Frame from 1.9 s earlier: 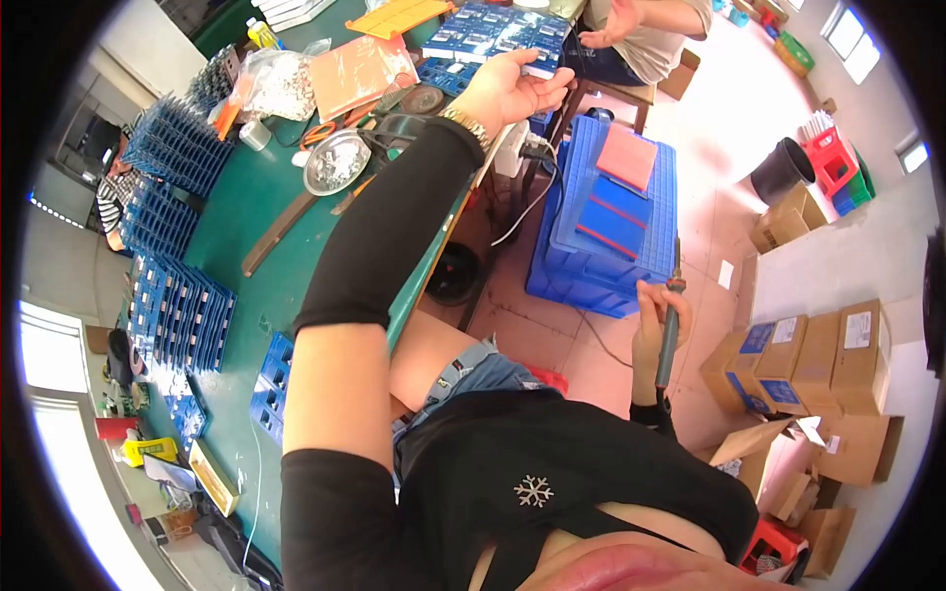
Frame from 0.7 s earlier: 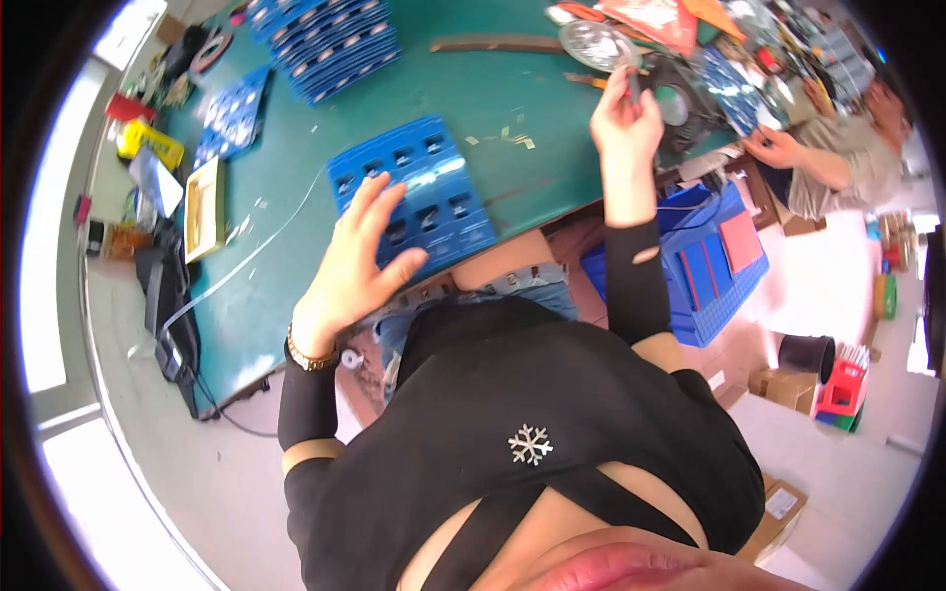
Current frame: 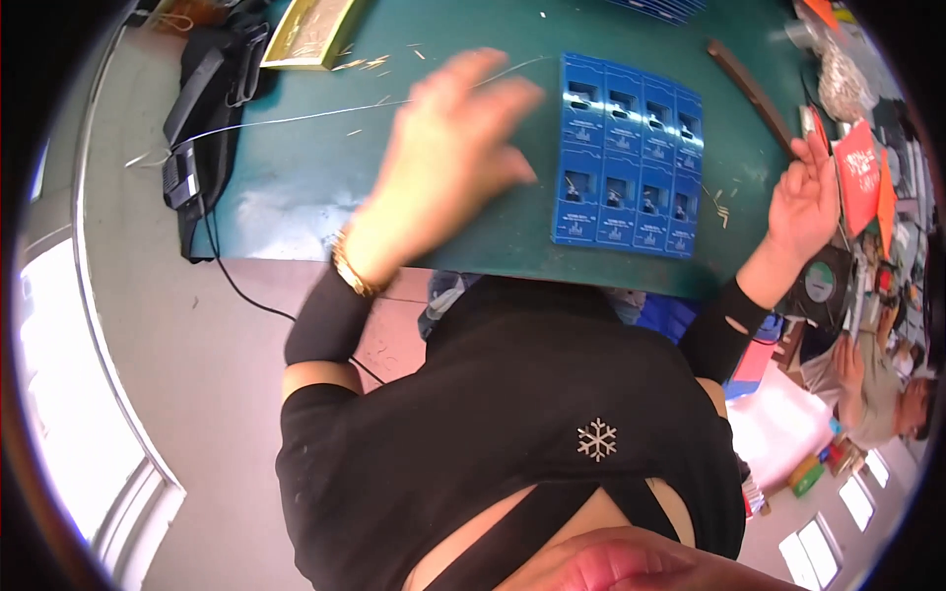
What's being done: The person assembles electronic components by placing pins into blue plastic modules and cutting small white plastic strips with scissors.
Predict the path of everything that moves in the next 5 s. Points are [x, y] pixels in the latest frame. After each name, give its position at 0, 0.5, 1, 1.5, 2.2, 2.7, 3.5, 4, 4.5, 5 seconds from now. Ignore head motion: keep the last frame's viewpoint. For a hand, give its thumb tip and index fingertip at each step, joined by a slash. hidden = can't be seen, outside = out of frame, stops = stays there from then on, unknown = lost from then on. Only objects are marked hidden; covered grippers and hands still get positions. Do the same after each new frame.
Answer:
grey-handled soldering iron: [820, 155] [802, 231] stops
left hand: [507, 175]/[526, 99] [399, 59]/[395, 46] [473, 51]/[475, 44] [556, 78]/[562, 65] [564, 97]/[559, 86] [565, 98]/[560, 87] [562, 85]/[556, 81] stops
right hand: [834, 170]/[812, 131] [770, 174]/[766, 160] [733, 180]/[735, 176] [732, 133]/[748, 108] [695, 136]/[731, 89] [698, 137]/[759, 92] [686, 133]/[686, 123] [684, 131]/[684, 125] [680, 126]/[675, 119] [694, 124]/[691, 110]

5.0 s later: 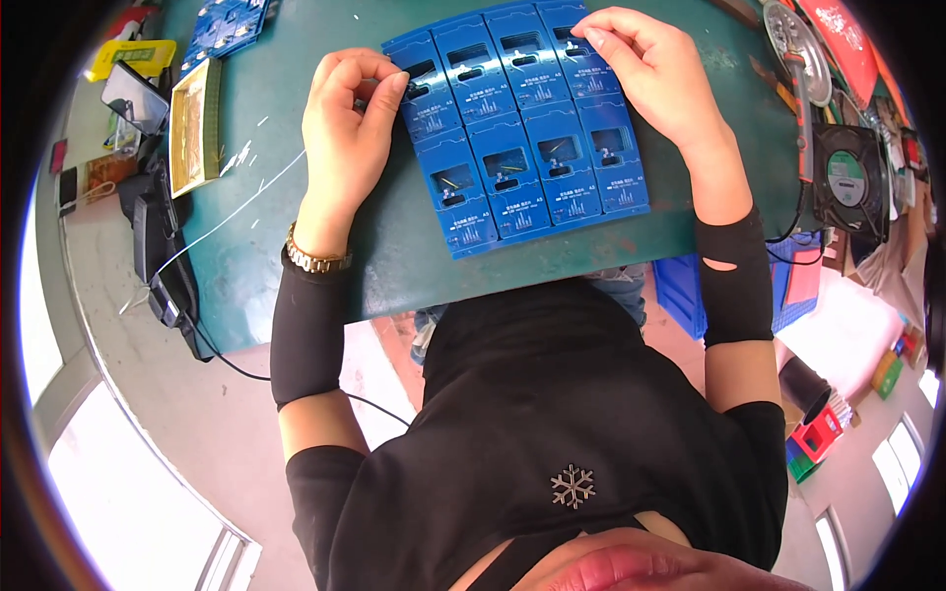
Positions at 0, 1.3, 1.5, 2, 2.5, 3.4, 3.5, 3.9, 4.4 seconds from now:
left hand: [403, 77]/[393, 78] [260, 121]/[253, 122] [259, 123]/[253, 127] [296, 109]/[288, 109] [313, 105]/[318, 87] [403, 90]/[417, 52] [408, 90]/[423, 49] [403, 96]/[412, 30] [405, 96]/[417, 72]
right hand: [588, 34]/[579, 18] [679, 50]/[661, 27] [621, 40]/[611, 29] [575, 34]/[573, 29] [583, 33]/[583, 25] [612, 51]/[571, 31] [612, 52]/[572, 33] [608, 59]/[571, 42] [693, 71]/[685, 53]

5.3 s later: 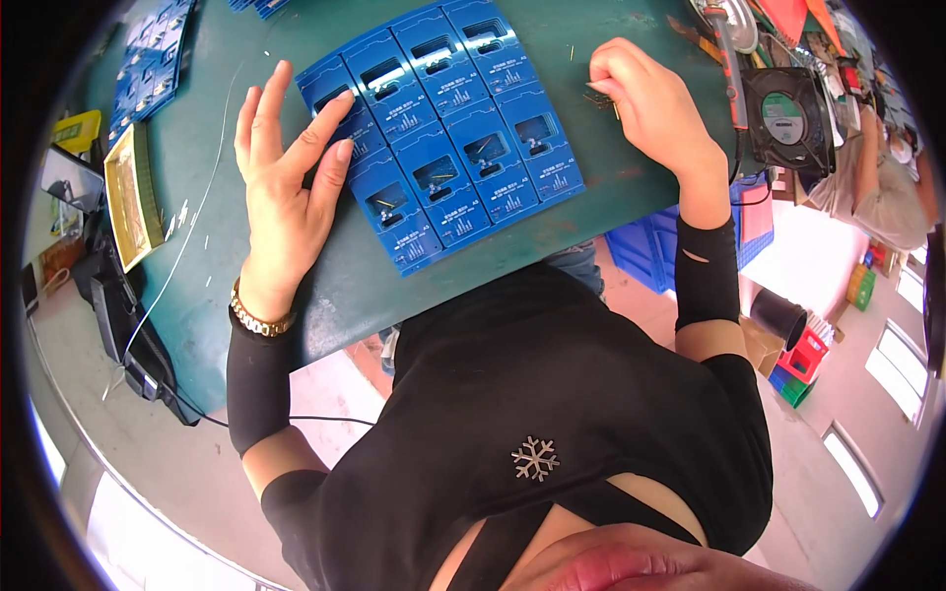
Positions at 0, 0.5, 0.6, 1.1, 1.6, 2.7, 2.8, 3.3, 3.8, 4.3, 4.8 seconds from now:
left hand: [341, 138]/[350, 101] [345, 148]/[340, 94] [353, 151]/[350, 97] [355, 146]/[347, 89] [341, 143]/[347, 90] [344, 141]/[328, 89] [350, 139]/[334, 84] [354, 144]/[329, 88] [354, 148]/[326, 89] [360, 136]/[346, 83] [362, 139]/[352, 74]
right hand: [596, 84]/[601, 77] [571, 117]/[546, 100] [569, 128]/[548, 105] [554, 141]/[549, 91] [555, 140]/[553, 75] [552, 133]/outside [510, 104]/outside [545, 138]/[549, 84] [545, 144]/[540, 134] [593, 107]/[554, 86] [589, 52]/[588, 43]

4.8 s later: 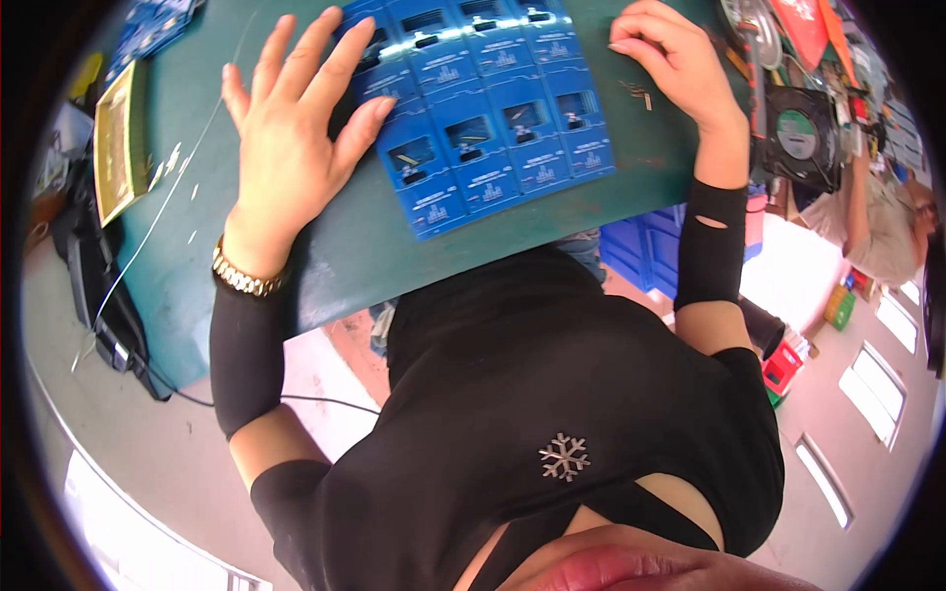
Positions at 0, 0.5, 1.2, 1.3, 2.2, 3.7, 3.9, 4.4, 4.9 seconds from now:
left hand: [380, 97]/[379, 28] [373, 124]/[364, 43] [344, 98]/[350, 45] [359, 109]/[356, 46] [365, 103]/[347, 53] [348, 72]/[338, 70] [347, 68]/[342, 68] [339, 72]/[340, 70] [171, 141]/[162, 143]
right hand: [620, 40]/[620, 31] [621, 30]/[627, 28] [600, 44]/[603, 40] [598, 44]/[605, 42] [541, 9]/outside [523, 12]/outside [526, 11]/outside [523, 17]/outside [544, 31]/[528, 19]

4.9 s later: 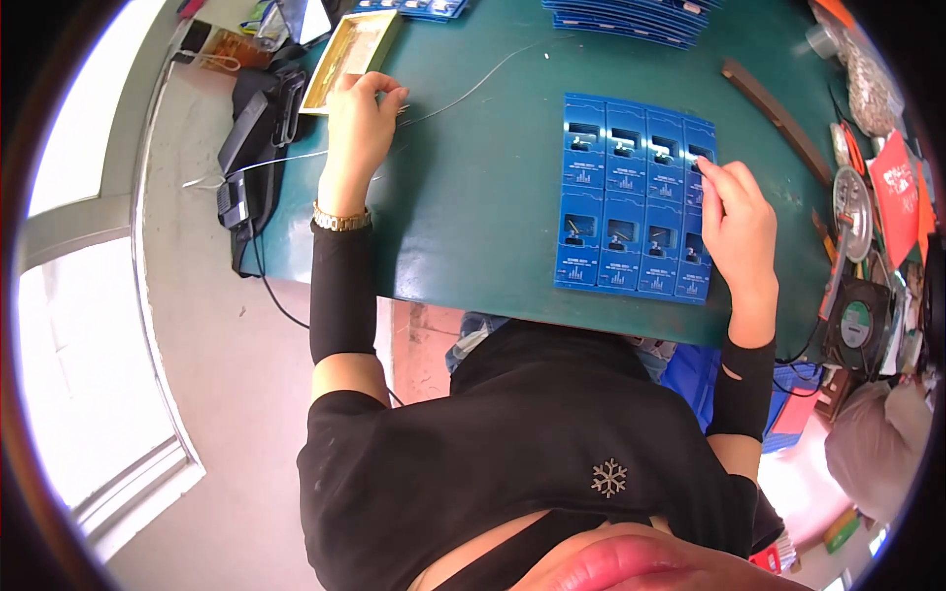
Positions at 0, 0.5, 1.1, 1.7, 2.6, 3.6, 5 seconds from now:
left hand: [406, 91]/[397, 86] [392, 99]/[389, 96] [504, 105]/[513, 95] [592, 126]/[603, 115] [610, 136]/[620, 118] [612, 145]/[630, 131] [606, 135]/[607, 93]
right hand: [707, 182]/[700, 167] [768, 207]/[767, 191] [738, 246]/[742, 242] [768, 208]/[771, 201] [727, 163]/[724, 146] [725, 163]/[726, 146] [708, 161]/[712, 152]

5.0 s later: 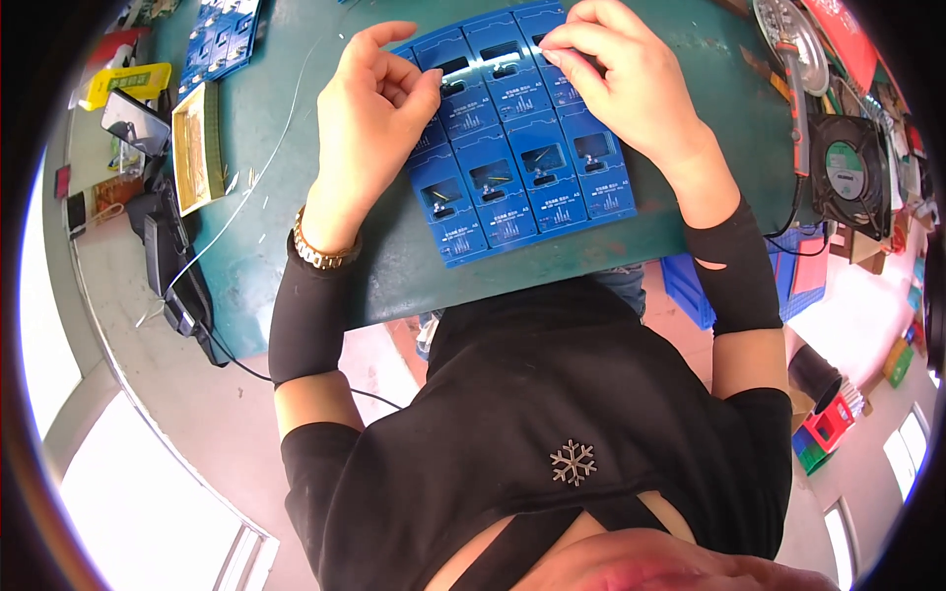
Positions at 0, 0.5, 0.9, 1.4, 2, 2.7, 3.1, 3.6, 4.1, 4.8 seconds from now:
left hand: [435, 78]/[413, 34] [435, 79]/[399, 18] [457, 75]/[459, 15] [464, 126]/[449, 77] [346, 133]/[325, 92] [244, 162]/[239, 169] [242, 158]/[239, 152] [239, 158]/[239, 153] [252, 156]/[249, 147] [253, 155]/[250, 149]
right hand: [557, 44]/[555, 31] [579, 38]/[580, 20] [674, 74]/[668, 64] [674, 118]/[676, 114] [699, 109]/[699, 109] outside [547, 29]/[547, 32] [554, 40]/[557, 33] [554, 40]/[558, 31] [495, 39]/[515, 38]

